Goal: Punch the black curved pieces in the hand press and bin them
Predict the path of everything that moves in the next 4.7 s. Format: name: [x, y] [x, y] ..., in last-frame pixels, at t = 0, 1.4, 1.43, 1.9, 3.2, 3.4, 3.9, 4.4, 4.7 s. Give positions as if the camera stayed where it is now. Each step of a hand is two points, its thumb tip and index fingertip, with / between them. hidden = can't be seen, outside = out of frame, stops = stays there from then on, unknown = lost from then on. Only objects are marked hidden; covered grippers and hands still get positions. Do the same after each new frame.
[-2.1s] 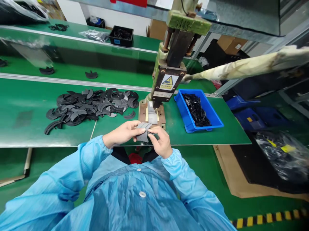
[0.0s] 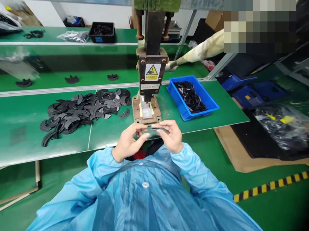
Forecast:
tape-wrapped press lever: [217, 44] [191, 89] [188, 90] [180, 93] stops
black curved piece: [124, 114] [124, 114] [124, 114] [124, 114] [140, 104] [141, 107] [142, 107] [142, 108] [146, 108]
small black strip: [150, 129] [146, 105] [146, 105] [146, 104] hidden hidden hidden hidden hidden
left hand: [147, 134]/[146, 129] [141, 108]/[144, 108] [141, 108]/[144, 108] [121, 111]/[123, 108] [143, 104]/[137, 104] [145, 105]/[139, 105] [147, 107]/[142, 105] [146, 104]/[141, 104] [145, 107]/[143, 108]
right hand: [157, 131]/[159, 124] [188, 97]/[190, 102] [185, 103]/[187, 108] [174, 116]/[177, 118] stops

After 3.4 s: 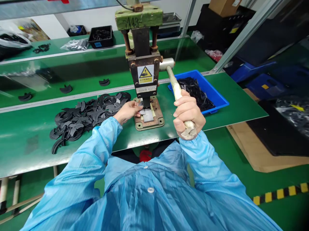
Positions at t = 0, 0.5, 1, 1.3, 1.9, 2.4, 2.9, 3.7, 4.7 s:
black curved piece: hidden hidden hidden hidden [129, 105] [128, 104] [131, 111] [139, 108] [139, 107]
left hand: [145, 107]/[139, 107] [148, 109]/[143, 107] [146, 106]/[141, 107] [145, 110]/[143, 111] [127, 103]/[122, 99] [127, 104]/[127, 107] [132, 116]/[134, 108] [143, 108]/[138, 108] [145, 108]/[138, 108]

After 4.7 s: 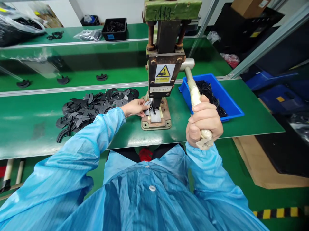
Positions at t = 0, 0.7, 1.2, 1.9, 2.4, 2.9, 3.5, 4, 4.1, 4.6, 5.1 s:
tape-wrapped press lever: [195, 96] [253, 29] [280, 28] stops
black curved piece: [154, 110] [147, 113] [146, 137] [142, 138] [144, 147] [148, 147] [127, 80] [117, 77] stops
black curved piece: [147, 107] [141, 113] [142, 133] hidden hidden hidden hidden hidden hidden hidden hidden
left hand: [153, 108]/[146, 108] [146, 109]/[140, 113] [147, 132]/[138, 133] [145, 132]/[139, 137] [151, 132]/[140, 140] [152, 132]/[149, 130] [130, 82]/[129, 83] [131, 99]/[130, 96] [132, 109]/[132, 105] [135, 124]/[134, 121] [135, 125]/[135, 122]
right hand: [191, 127]/[193, 128] [219, 82]/[253, 45] [145, 135]/[148, 131] [150, 138]/[148, 134] [152, 140]/[151, 137] [155, 139]/[154, 136] [176, 133]/[175, 130] [206, 110]/[206, 108] [209, 105]/[209, 102] [195, 111]/[198, 106] [193, 109]/[196, 106]

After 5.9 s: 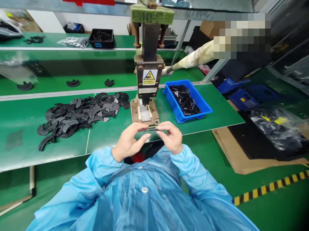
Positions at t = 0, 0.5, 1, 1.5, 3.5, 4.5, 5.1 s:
tape-wrapped press lever: [205, 54] [205, 54] [205, 54] [188, 86] [178, 97] stops
small black strip: [152, 128] [152, 130] [140, 106] [144, 107] [146, 103] hidden hidden
black curved piece: hidden hidden hidden hidden [128, 97] [143, 108] [142, 110]
left hand: [148, 135]/[149, 127] [148, 139]/[149, 134] [135, 109]/[137, 109] [140, 110]/[144, 110] [127, 99]/[127, 97] [143, 109]/[141, 107] [145, 108]/[140, 109]
right hand: [157, 132]/[157, 128] [154, 136]/[153, 132] [233, 77]/[211, 63] [187, 100]/[193, 107] [174, 121]/[178, 125] stops

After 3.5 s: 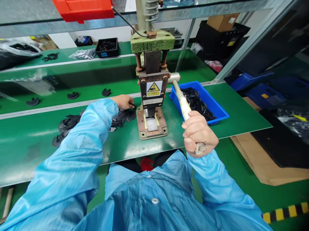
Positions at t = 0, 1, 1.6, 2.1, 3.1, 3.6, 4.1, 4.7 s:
black curved piece: [132, 107] [147, 118] [146, 120] [146, 119] [147, 119] stops
left hand: [132, 108]/[132, 105] [148, 117]/[146, 116] [150, 116]/[146, 118] [151, 117]/[145, 118] [148, 114]/[144, 119] [146, 116]/[144, 118] [124, 108]/[122, 103] [125, 106]/[120, 107]

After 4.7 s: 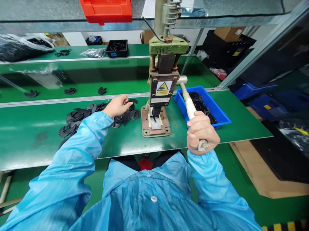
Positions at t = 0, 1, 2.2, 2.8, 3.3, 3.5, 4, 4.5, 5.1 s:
tape-wrapped press lever: [191, 109] [190, 108] [191, 108] [203, 103] [238, 65] stops
black curved piece: [154, 117] [154, 117] [154, 117] [154, 117] [150, 125] [155, 136] [153, 136] [152, 138] [153, 144]
black curved piece: [127, 103] [129, 131] [148, 115] [148, 116] [140, 128] [145, 136] [143, 137] hidden hidden
left hand: [132, 104]/[127, 104] [131, 134]/[130, 129] [151, 116]/[145, 117] [151, 116]/[148, 118] [145, 126]/[138, 130] [149, 135]/[142, 138] [151, 136]/[142, 139] [151, 139]/[145, 146] [157, 139]/[150, 136]
right hand: [188, 134]/[192, 138] [188, 134]/[192, 138] [189, 135]/[192, 138] [211, 119]/[209, 117] [158, 130]/[160, 121] [146, 140]/[149, 135] [152, 140]/[153, 135] [154, 143]/[154, 140] [156, 145]/[155, 142]

